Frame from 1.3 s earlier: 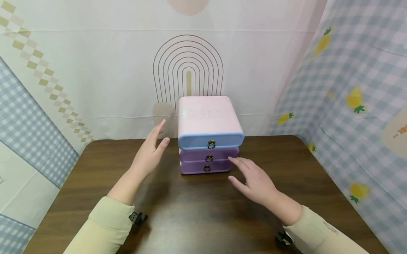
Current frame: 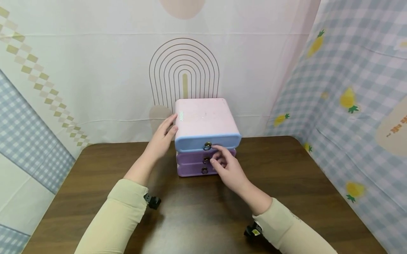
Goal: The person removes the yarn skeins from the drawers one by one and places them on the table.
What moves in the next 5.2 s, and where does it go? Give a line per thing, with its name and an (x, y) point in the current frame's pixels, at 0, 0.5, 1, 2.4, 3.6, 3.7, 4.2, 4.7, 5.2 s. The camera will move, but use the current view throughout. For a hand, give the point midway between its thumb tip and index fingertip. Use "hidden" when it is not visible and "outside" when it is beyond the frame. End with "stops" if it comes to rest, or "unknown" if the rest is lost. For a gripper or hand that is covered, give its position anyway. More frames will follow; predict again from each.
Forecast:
blue drawer with ring pull: (207, 143) (207, 143) (208, 143) (211, 159) (211, 162) stops
right hand: (212, 153) (209, 152) (206, 151) (211, 179) (221, 189) (222, 188) (227, 168) (220, 160) (212, 162)

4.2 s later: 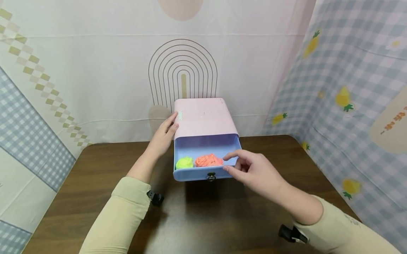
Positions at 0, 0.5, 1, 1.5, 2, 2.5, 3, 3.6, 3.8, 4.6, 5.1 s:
coral orange yarn skein: (209, 161) (209, 161) (209, 161) (207, 161) (208, 159) (217, 147) (245, 132) (260, 154) (259, 163) (255, 167) (256, 169)
right hand: (224, 166) (218, 158) (211, 160) (210, 162) (210, 160) (219, 150) (246, 136) (262, 157) (261, 164) (256, 166) (256, 158)

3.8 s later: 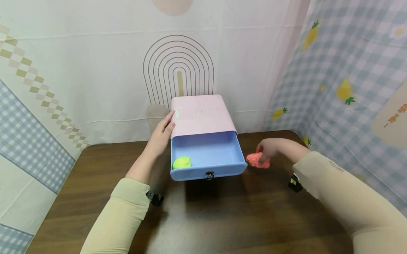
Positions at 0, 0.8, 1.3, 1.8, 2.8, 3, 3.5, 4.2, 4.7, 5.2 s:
small neon green yarn ball: (182, 162) (182, 162) (182, 162) (182, 162) (182, 162) (182, 162) (182, 162) (180, 163) (185, 157) (196, 140)
right hand: (260, 160) (256, 162) (255, 154) (256, 144) (212, 148) (201, 155) (187, 163) (181, 163) (185, 156) (197, 139)

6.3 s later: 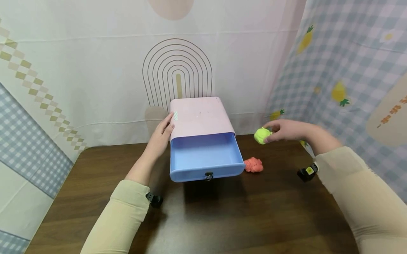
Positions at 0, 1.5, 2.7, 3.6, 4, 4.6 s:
small neon green yarn ball: (263, 135) (268, 164) stops
right hand: (263, 137) (271, 162) (259, 171) (235, 189) (221, 189) (217, 188)

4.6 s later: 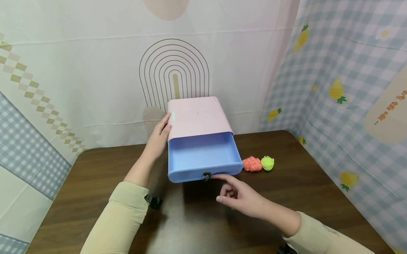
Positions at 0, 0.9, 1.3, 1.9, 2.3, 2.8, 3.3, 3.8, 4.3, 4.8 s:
blue drawer with ring pull: (204, 159) (204, 159) (203, 159) (204, 157) (203, 148) (201, 140) stops
right hand: (215, 188) (208, 186) (205, 184) (205, 177) (204, 162) (201, 150) (202, 156) (208, 160) (208, 162) (203, 164)

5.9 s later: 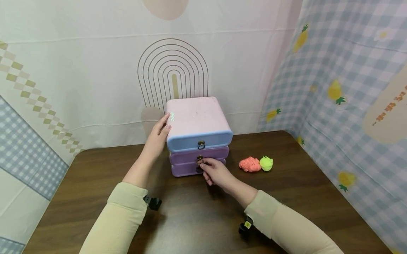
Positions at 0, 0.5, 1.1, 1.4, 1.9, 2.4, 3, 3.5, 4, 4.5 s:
purple drawer with ring pull: (199, 156) (202, 163) (203, 172) stops
right hand: (200, 164) (204, 175) (206, 191) (207, 193) (209, 196) (213, 193) (220, 169) (217, 166) (219, 172) (222, 168)

